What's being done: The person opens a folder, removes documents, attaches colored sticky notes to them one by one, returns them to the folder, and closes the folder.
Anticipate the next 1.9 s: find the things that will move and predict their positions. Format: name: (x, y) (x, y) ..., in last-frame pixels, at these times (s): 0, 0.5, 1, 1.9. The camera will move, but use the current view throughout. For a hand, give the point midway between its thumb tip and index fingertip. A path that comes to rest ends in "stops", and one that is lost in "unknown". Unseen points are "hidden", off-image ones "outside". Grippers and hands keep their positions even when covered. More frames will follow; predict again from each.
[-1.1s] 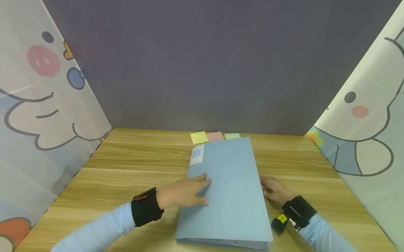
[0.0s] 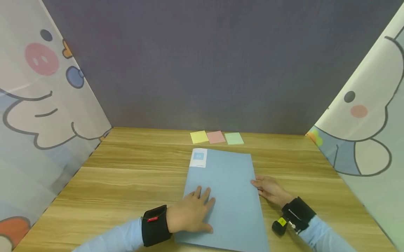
light blue folder: (222, 197) (207, 203) (199, 206) hidden
left hand: (214, 220) (203, 240) (197, 242) unknown
right hand: (255, 184) (237, 186) (228, 188) unknown

